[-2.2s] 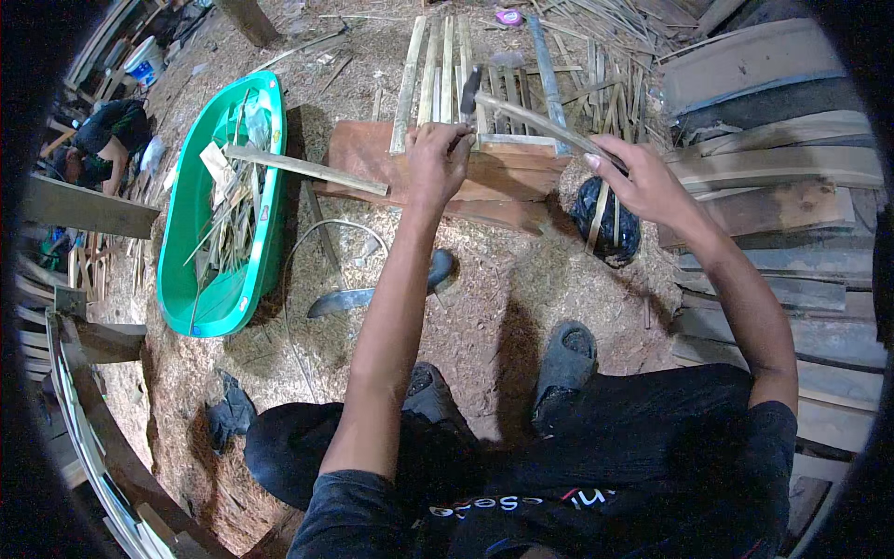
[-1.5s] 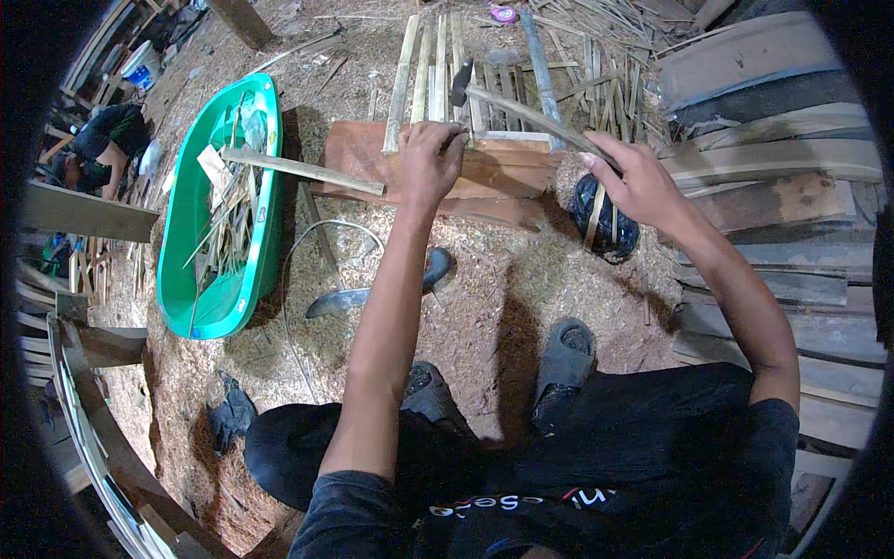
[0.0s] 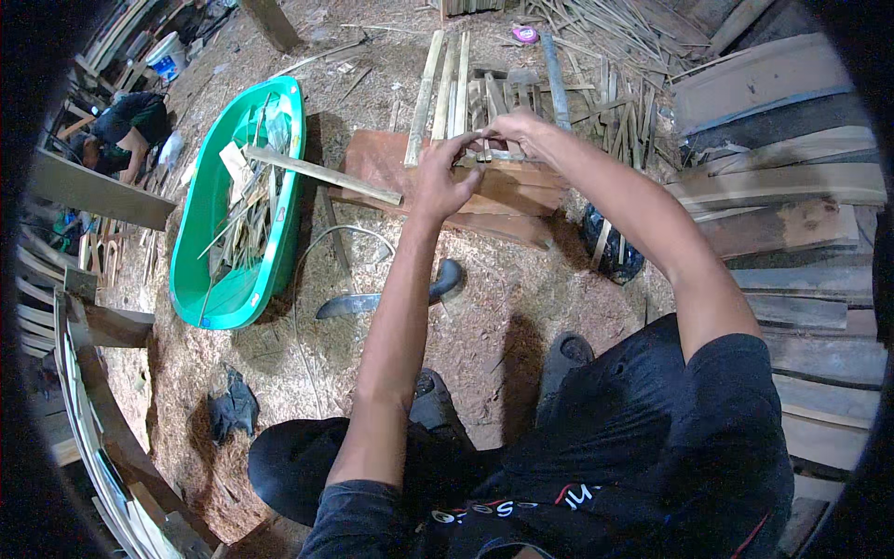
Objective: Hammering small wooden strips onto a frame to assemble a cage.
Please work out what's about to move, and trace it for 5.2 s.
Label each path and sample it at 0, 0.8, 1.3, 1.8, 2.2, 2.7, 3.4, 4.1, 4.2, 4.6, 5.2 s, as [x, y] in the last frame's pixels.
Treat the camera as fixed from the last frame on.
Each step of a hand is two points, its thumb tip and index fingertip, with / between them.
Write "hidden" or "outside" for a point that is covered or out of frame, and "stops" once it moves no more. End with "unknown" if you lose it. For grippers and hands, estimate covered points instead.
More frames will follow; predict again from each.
hammer with wooden handle: [497, 101] [503, 97] [501, 93] [503, 91] [495, 87] [512, 116] [532, 194] [531, 199] [540, 184] [536, 180] [533, 196]
left hand: [479, 168]/[477, 135] [491, 170]/[483, 140] [492, 170]/[484, 140] [493, 156]/[489, 146] [491, 162]/[483, 159] [499, 169]/[494, 162] [494, 167]/[487, 164] [495, 166]/[488, 162] [492, 165]/[486, 161] [493, 166]/[486, 161] [494, 162]/[494, 148]
right hand: [476, 134]/[484, 135] [490, 127]/[497, 118] [486, 123]/[493, 115] [488, 123]/[494, 114] [488, 130]/[496, 121] [525, 168]/[535, 164] [556, 255]/[565, 229] [556, 260]/[565, 235] [558, 258]/[567, 231] [558, 255]/[567, 223] [554, 257]/[561, 234]

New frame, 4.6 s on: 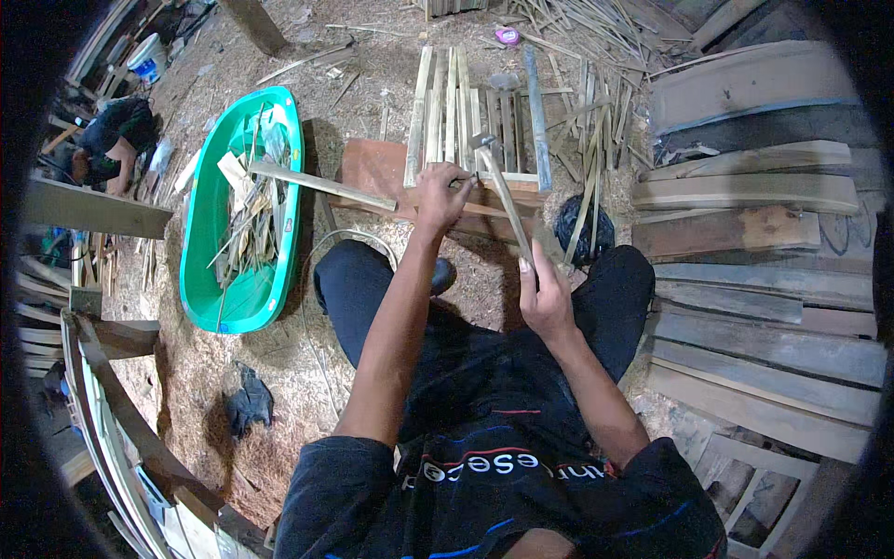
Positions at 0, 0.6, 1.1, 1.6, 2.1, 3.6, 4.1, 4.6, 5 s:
hammer with wooden handle: [508, 204] [507, 215] [504, 219] [514, 212] [528, 206] [540, 176] [514, 209] [529, 198] [525, 206]
left hand: [472, 184]/[466, 179] [473, 181]/[472, 168] [475, 182]/[474, 168] [473, 184]/[475, 168] [479, 186]/[473, 161] [484, 195]/[446, 138] [487, 195]/[449, 139] unknown
right hand: [527, 265]/[534, 238] [524, 265]/[530, 244] [524, 267]/[532, 244] [532, 266]/[540, 240] [533, 267]/[543, 242] [552, 235]/[554, 224] [537, 250]/[539, 242] [544, 243]/[543, 235] [546, 247]/[548, 242]

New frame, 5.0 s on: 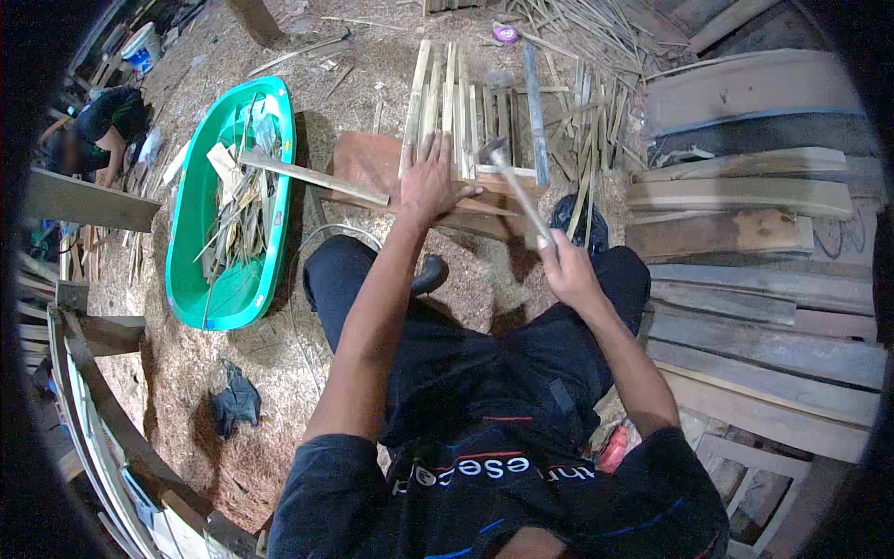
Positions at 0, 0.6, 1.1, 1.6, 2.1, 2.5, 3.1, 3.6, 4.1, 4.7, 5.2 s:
hammer with wooden handle: [524, 201] [521, 162] [491, 100] [484, 100] [487, 110] [495, 116] [492, 123] [485, 120] [517, 189] [538, 212] [537, 209]
slatted wooden cage frame: [475, 116] [475, 116] [480, 117] [476, 118] [481, 132] [479, 134] [480, 136] [477, 133] [476, 115] stops
pale bamboo strip: [465, 108] [465, 108] [465, 108] [448, 112] [452, 140] [452, 151] [453, 154] [464, 148] [463, 129] [463, 134] [470, 135]
left hand: [481, 188]/[444, 129] [470, 178]/[457, 136] [473, 185]/[463, 145] [440, 136]/[410, 111] [463, 159]/[398, 126] [459, 171]/[394, 137] [451, 165]/[394, 136] [475, 144]/[456, 133] [479, 130]/[461, 127] [481, 133]/[462, 129] [483, 136]/[463, 125]
right hand: [545, 243]/[546, 239] [523, 204]/[525, 214] [485, 129]/[492, 123] [464, 132]/[465, 126] [469, 146]/[468, 143] [469, 150]/[469, 150] [469, 158]/[471, 156] [471, 160]/[474, 154] [520, 224]/[510, 228] [534, 246]/[521, 245] [530, 245]/[518, 245]

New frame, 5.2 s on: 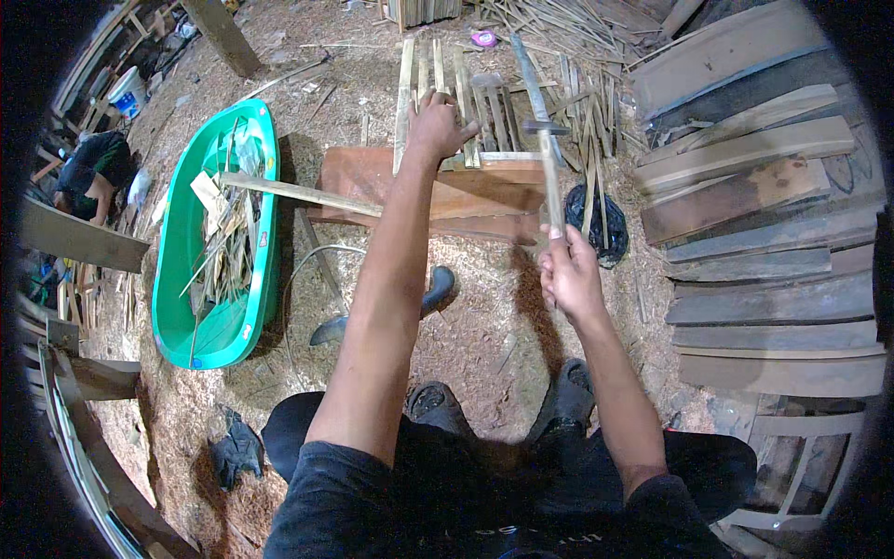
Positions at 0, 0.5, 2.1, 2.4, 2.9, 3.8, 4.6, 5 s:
hammer with wooden handle: [552, 186] [545, 186] [516, 211] [540, 199] [531, 184] [522, 167] [538, 157] [516, 195]
right hand: [551, 228]/[536, 233] [545, 230]/[532, 233] [528, 247]/[520, 254] [530, 246]/[522, 250] [547, 241]/[555, 217] [549, 233]/[556, 201] [552, 234]/[559, 205] [544, 244]/[549, 212]

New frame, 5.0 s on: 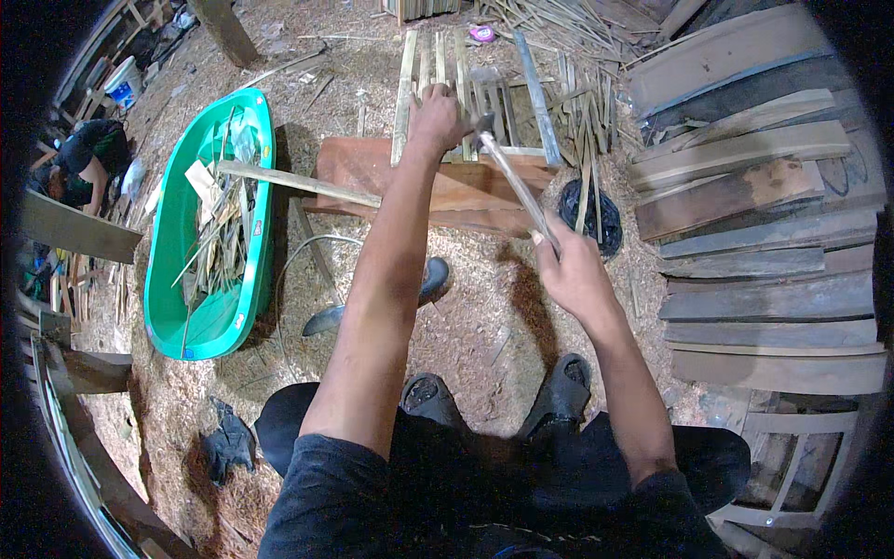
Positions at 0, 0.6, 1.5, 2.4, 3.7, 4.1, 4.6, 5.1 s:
hammer with wooden handle: [515, 186] [559, 147] [522, 121] [489, 130] [497, 103] [516, 83] [492, 96] [495, 89]
slatted wooden cage frame: [472, 99] [477, 100] [477, 124] stops
left hand: [476, 116]/[454, 105] [404, 89]/[393, 87] [392, 136]/[403, 137] [437, 143]/[393, 147] [438, 133]/[395, 146] stops
right hand: [542, 235]/[548, 204] [545, 197]/[551, 200] [504, 175]/[506, 172] [474, 152]/[468, 150] [472, 134]/[471, 135] [478, 122]/[475, 117] [468, 129]/[466, 125] [461, 131]/[462, 134]

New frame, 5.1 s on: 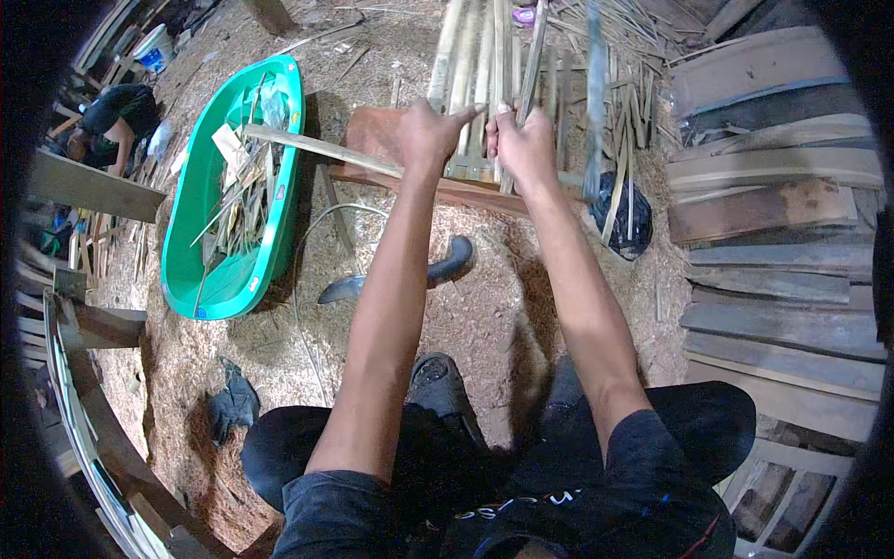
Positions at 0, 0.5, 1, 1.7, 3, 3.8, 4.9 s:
hammer with wooden handle: [532, 67] [535, 74] [543, 78] [606, 97] [536, 96] [535, 87] [507, 68]
slatted wooden cage frame: [513, 95] [529, 111] [531, 117] [561, 132] [485, 103] [495, 95] [491, 93]
pale bamboo strip: [503, 77] [515, 72] [520, 73] [588, 89] [526, 64] [513, 63] [492, 56]
left hand: [477, 108]/[427, 119] [500, 109]/[443, 117] [502, 113]/[450, 122] [529, 120]/[480, 123] [453, 131]/[430, 139] [509, 189]/[490, 152] [500, 170]/[482, 131]
right hand: [494, 108]/[495, 111] [503, 98]/[497, 120] [509, 100]/[503, 122] [553, 122]/[541, 137] [513, 87]/[499, 109] [517, 69]/[499, 104] [489, 56]/[480, 77]

